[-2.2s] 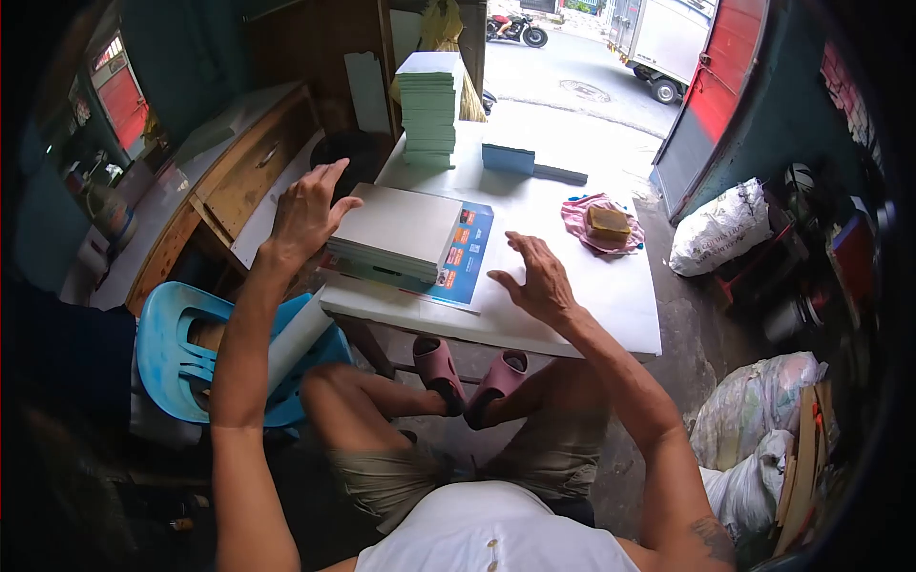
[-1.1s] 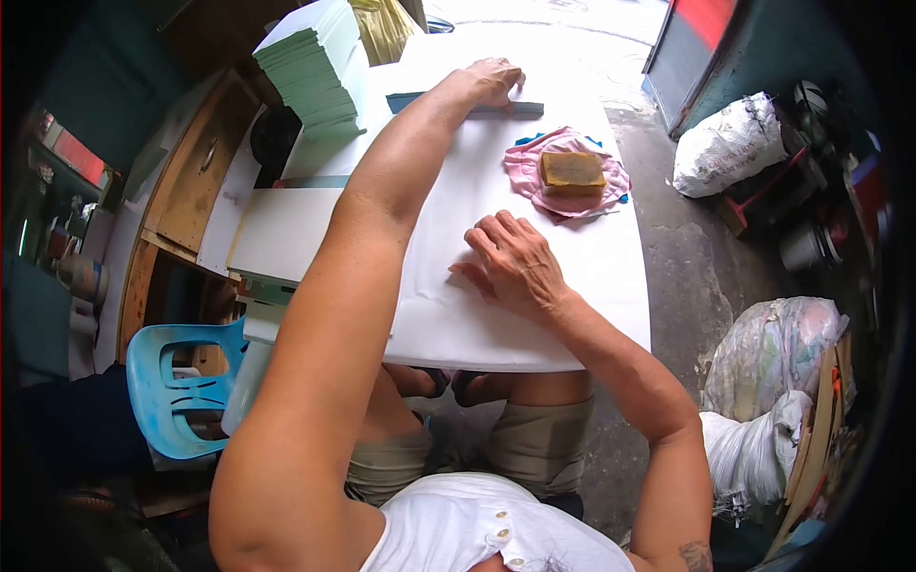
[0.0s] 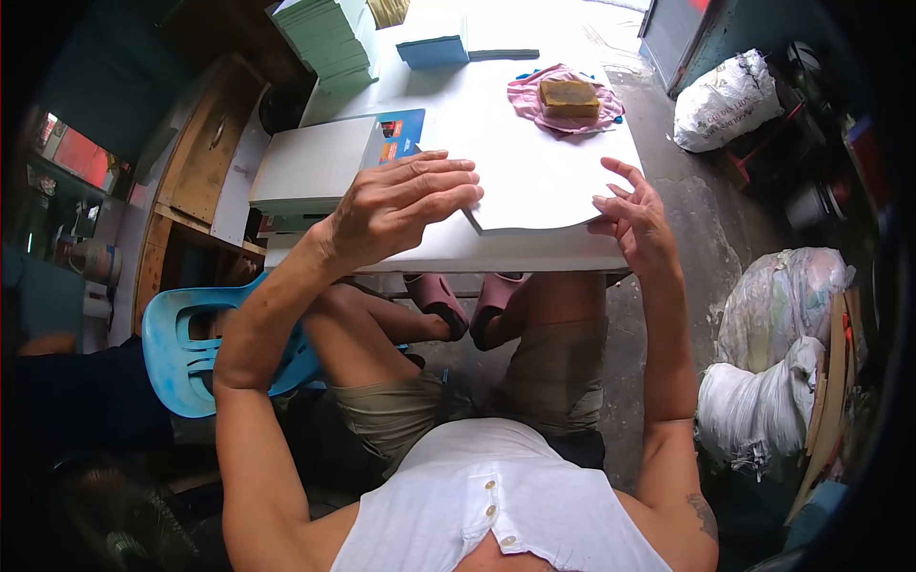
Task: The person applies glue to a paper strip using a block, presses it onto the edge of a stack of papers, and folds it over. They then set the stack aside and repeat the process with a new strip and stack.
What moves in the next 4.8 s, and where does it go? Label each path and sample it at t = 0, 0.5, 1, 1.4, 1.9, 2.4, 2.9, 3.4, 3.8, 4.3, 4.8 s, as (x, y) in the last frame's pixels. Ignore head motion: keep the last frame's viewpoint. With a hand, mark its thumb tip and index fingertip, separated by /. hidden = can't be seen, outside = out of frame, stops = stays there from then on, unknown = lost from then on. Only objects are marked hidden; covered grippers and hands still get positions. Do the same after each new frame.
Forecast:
white stapled paper pad: (527, 177) (530, 203) (539, 198) (528, 199) (521, 199) (523, 191) (516, 186) (519, 196) (494, 200) (508, 187) (508, 187)
brown paper strip: hidden hidden hidden hidden (485, 240) (483, 235) (468, 263) (506, 357) (559, 324) (532, 304) (535, 281)
left hand: (449, 189)/(477, 181) (520, 271)/(523, 227) (519, 255)/(528, 213) (518, 256)/(525, 203) (515, 245)/(518, 201) (481, 190)/(489, 179) (501, 200)/(502, 178) (478, 215)/(462, 171) (474, 279)/(451, 236) (487, 268)/(462, 228) (542, 282)/(539, 273)
right hand: (598, 191)/(604, 161) (597, 255)/(615, 220) (596, 271)/(611, 235) (588, 272)/(603, 243) (512, 277)/(509, 255) (487, 251)/(485, 230) (491, 278)/(472, 265) (511, 300)/(518, 263) (551, 264)/(551, 229) (572, 271)/(556, 258) (583, 271)/(575, 255)

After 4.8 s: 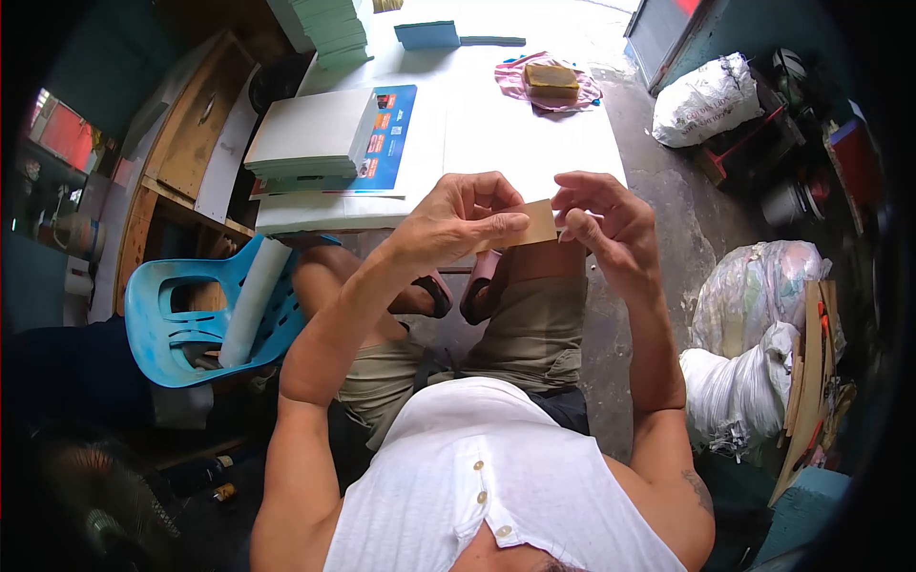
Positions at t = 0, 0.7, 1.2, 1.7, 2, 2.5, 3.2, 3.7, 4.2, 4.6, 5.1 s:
brown paper strip: (518, 225) (546, 74) (558, 80) (552, 74) (567, 87) (603, 97) (551, 54) (557, 76) (576, 93) (633, 121) (624, 130)
left hand: (525, 220)/(522, 217) (519, 44)/(516, 45) (565, 106)/(578, 65) (559, 120)/(567, 70) (562, 119)/(564, 73) (583, 109)/(590, 67) (565, 40)/(555, 39) (574, 123)/(582, 65) (567, 118)/(577, 61) (540, 56)/(551, 31) (523, 74)/(538, 53)
right hand: (562, 211)/(554, 198) (580, 87)/(580, 94) (580, 88)/(580, 96) (578, 91)/(578, 100) (595, 105)/(595, 113) (636, 119)/(639, 124) (575, 90)/(577, 92) (578, 96)/(581, 102) (601, 113)/(604, 119) (654, 150)/(657, 153) (655, 162)/(657, 158)

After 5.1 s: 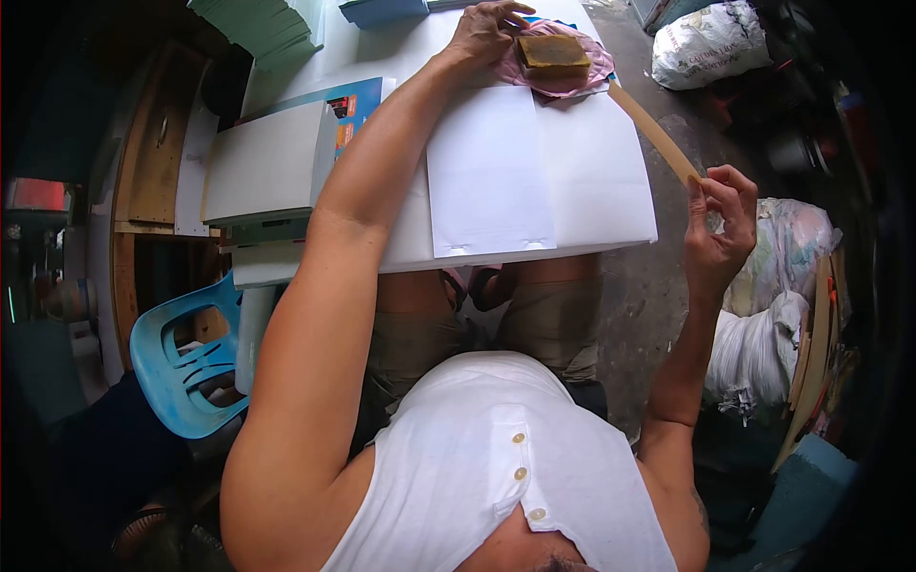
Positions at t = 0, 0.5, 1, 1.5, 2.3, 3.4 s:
brown paper strip: (655, 134) (554, 328) (523, 315) (497, 276) (497, 264) (496, 264)
left hand: (515, 41)/(531, 13) (532, 149)/(537, 87) (517, 264)/(513, 192) (431, 275)/(442, 270) (439, 259)/(434, 270) (436, 258)/(429, 271)
right hand: (692, 184)/(697, 181) (628, 317)/(632, 300) (590, 310)/(591, 292) (568, 270)/(572, 273) (558, 249)/(562, 262) (556, 247)/(561, 263)

